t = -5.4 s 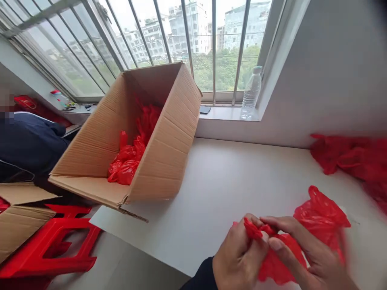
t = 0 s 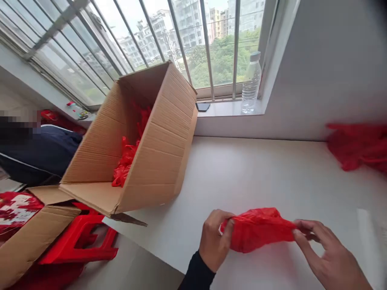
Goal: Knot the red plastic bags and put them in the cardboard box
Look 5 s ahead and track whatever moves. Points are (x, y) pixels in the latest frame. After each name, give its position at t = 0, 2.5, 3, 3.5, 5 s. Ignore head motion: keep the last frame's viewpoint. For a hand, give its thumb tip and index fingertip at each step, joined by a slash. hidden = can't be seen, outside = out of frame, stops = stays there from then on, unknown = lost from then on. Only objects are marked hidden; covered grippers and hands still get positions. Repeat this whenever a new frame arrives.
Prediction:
red plastic bag of candy: (257, 229) (282, 207) (280, 208) (273, 221) (271, 225)
right hand: (294, 235)/(291, 228) (295, 215)/(293, 228) (291, 214)/(293, 231) (307, 228)/(306, 247) (281, 256)/(265, 241)

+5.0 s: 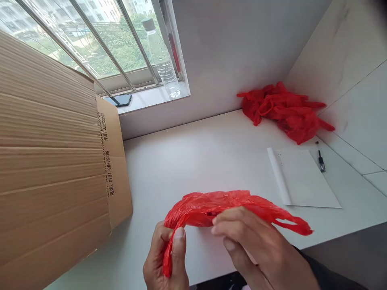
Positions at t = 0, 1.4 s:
left hand: (182, 228)/(183, 250) (191, 246)/(187, 248)
right hand: (227, 233)/(211, 229) (227, 209)/(227, 213)

